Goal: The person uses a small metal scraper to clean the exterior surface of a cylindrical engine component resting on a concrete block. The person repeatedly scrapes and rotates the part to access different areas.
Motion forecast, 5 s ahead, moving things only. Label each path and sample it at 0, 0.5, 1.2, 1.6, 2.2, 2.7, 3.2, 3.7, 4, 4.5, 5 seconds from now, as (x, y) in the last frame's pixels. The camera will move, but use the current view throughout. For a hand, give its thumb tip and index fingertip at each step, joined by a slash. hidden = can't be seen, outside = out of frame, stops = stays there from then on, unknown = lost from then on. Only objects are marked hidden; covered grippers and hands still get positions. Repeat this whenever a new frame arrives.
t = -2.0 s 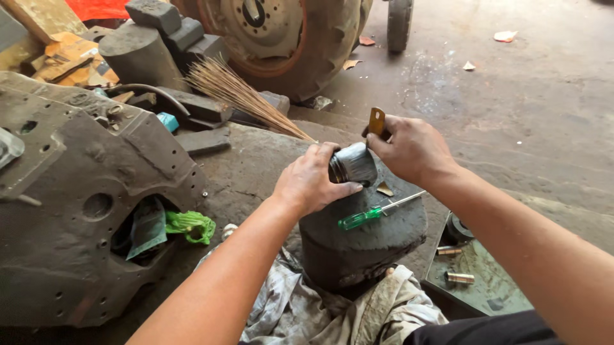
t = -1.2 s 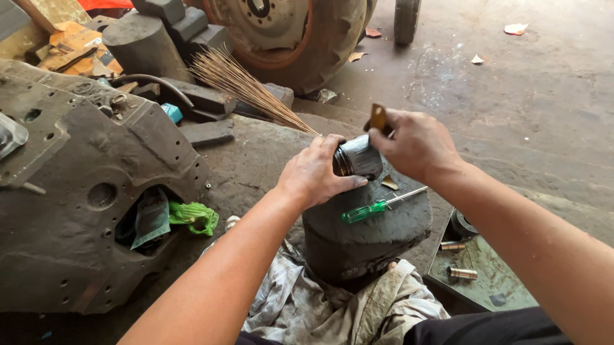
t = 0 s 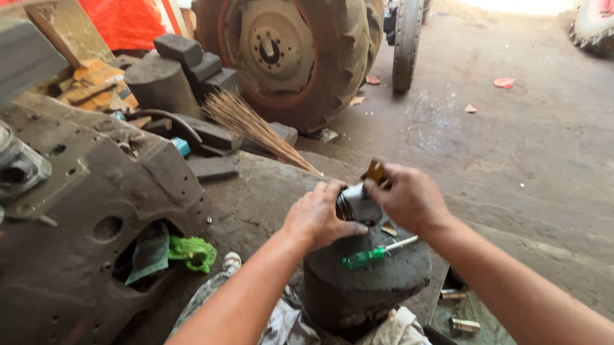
silver engine piston: (358, 205) (362, 204) (356, 202) (356, 201) (359, 200) (366, 199) (368, 199) (368, 193) (372, 196) (365, 195) (368, 202)
flat brass-colored metal scraper: (373, 174) (381, 183) (384, 172) (380, 174) (383, 175) (399, 176) (402, 168) (391, 212) (393, 218) (380, 209) (403, 175)
left hand: (363, 233)/(344, 186) (367, 230)/(348, 186) (363, 230)/(341, 187) (364, 230)/(339, 185) (367, 229)/(344, 185) (376, 227)/(349, 184) (378, 227)/(351, 183) (375, 224)/(353, 179) (376, 224)/(353, 177) (379, 226)/(349, 180) (379, 233)/(351, 181)
right hand: (366, 184)/(371, 176) (376, 193)/(378, 188) (375, 186)/(381, 184) (375, 186)/(380, 181) (377, 185)/(379, 183) (391, 177)/(386, 186) (394, 167)/(385, 178) (375, 224)/(366, 212) (393, 232)/(381, 216) (382, 219)/(370, 212) (399, 182)/(390, 185)

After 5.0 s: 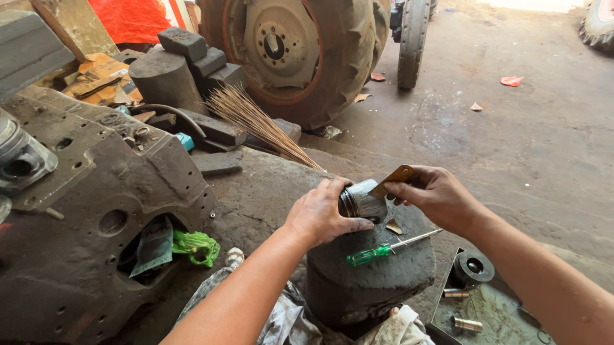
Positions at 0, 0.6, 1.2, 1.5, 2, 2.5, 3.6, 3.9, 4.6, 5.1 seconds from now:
silver engine piston: (363, 202) (364, 203) (363, 202) (362, 202) (361, 203) (362, 202) (344, 180) (346, 184) (349, 194) (351, 197)
flat brass-colored metal scraper: (392, 180) (394, 177) (390, 176) (390, 174) (392, 177) (383, 175) (377, 160) (374, 157) (362, 167) (367, 175)
left hand: (371, 228)/(349, 183) (371, 229)/(350, 185) (372, 228)/(350, 184) (370, 227)/(349, 185) (369, 229)/(348, 185) (370, 229)/(347, 184) (350, 201)/(331, 166) (351, 204)/(330, 168) (358, 216)/(338, 172) (358, 220)/(342, 179)
right hand: (389, 186)/(382, 188) (389, 182)/(384, 176) (386, 185)/(388, 173) (383, 184)/(386, 175) (385, 185)/(387, 179) (374, 184)/(379, 180) (365, 169)/(371, 155) (363, 163)/(365, 159) (360, 173)/(363, 167) (362, 180)/(362, 172)

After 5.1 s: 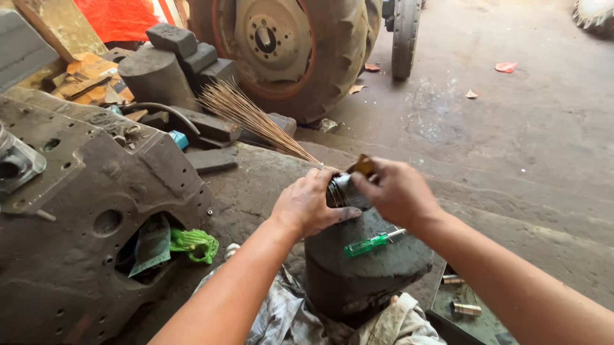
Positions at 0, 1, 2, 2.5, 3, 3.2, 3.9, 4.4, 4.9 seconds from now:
flat brass-colored metal scraper: (363, 169) (356, 166) (369, 161) (361, 165) (371, 169) (370, 169) (379, 163) (381, 165) (385, 163)
right hand: (357, 175)/(358, 166) (352, 176)/(356, 170) (360, 170)/(368, 169) (358, 174)/(366, 174) (366, 182)/(366, 180) (364, 181)/(363, 178) (372, 177)/(374, 173) (375, 178)/(376, 175) (377, 175)/(377, 173)

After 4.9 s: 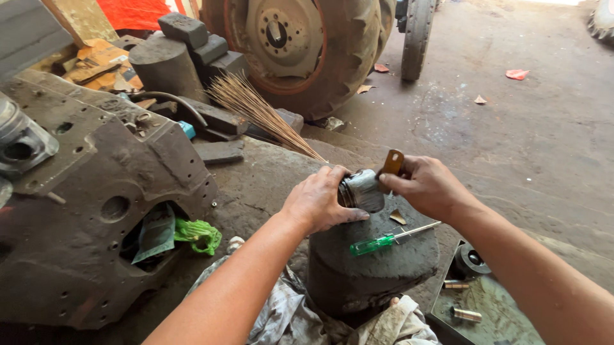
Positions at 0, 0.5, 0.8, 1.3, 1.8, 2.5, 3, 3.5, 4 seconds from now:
silver engine piston: (361, 192) (359, 193) (355, 192) (356, 192) (358, 194) (359, 197) (361, 198) (362, 200) (363, 204)
flat brass-colored metal scraper: (391, 167) (386, 162) (373, 158) (373, 156) (384, 153) (377, 165) (376, 172) stops
right hand: (383, 177)/(383, 176) (377, 172)/(379, 170) (364, 174)/(368, 171) (365, 169)/(366, 163) (369, 170)/(375, 169) (371, 176)/(373, 174) (373, 180)/(376, 176) stops

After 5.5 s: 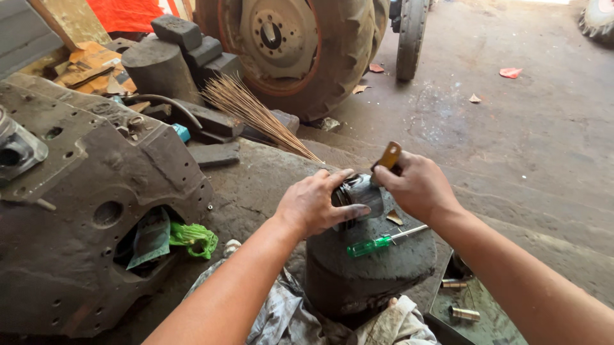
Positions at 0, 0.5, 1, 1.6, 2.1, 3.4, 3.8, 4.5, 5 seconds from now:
left hand: (367, 217)/(349, 169) (369, 222)/(348, 170) (369, 222)/(347, 172) (370, 221)/(347, 171) (369, 220)/(347, 170) (361, 244)/(339, 162) (357, 235)/(329, 173) (357, 234)/(335, 177) (359, 231)/(334, 176)

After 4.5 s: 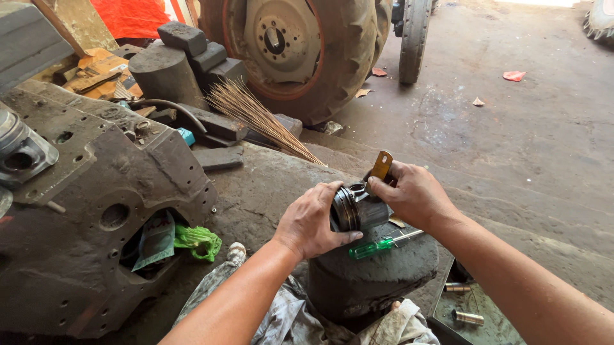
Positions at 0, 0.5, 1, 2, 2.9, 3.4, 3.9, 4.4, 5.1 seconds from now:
silver engine piston: (359, 208) (359, 206) (366, 199) (366, 198) (367, 197) (367, 197) (368, 198) (367, 197) (363, 194)
left hand: (359, 238)/(338, 181) (361, 236)/(337, 180) (377, 225)/(349, 169) (374, 221)/(353, 176) (375, 222)/(353, 179) (375, 222)/(351, 178) (376, 222)/(353, 177) (374, 222)/(352, 179) (372, 219)/(349, 178)
right hand: (371, 182)/(375, 179) (374, 180)/(378, 178) (374, 181)/(380, 178) (378, 171)/(383, 169) (384, 177)/(388, 174) (376, 176)/(382, 177) (371, 178)/(377, 177) stops

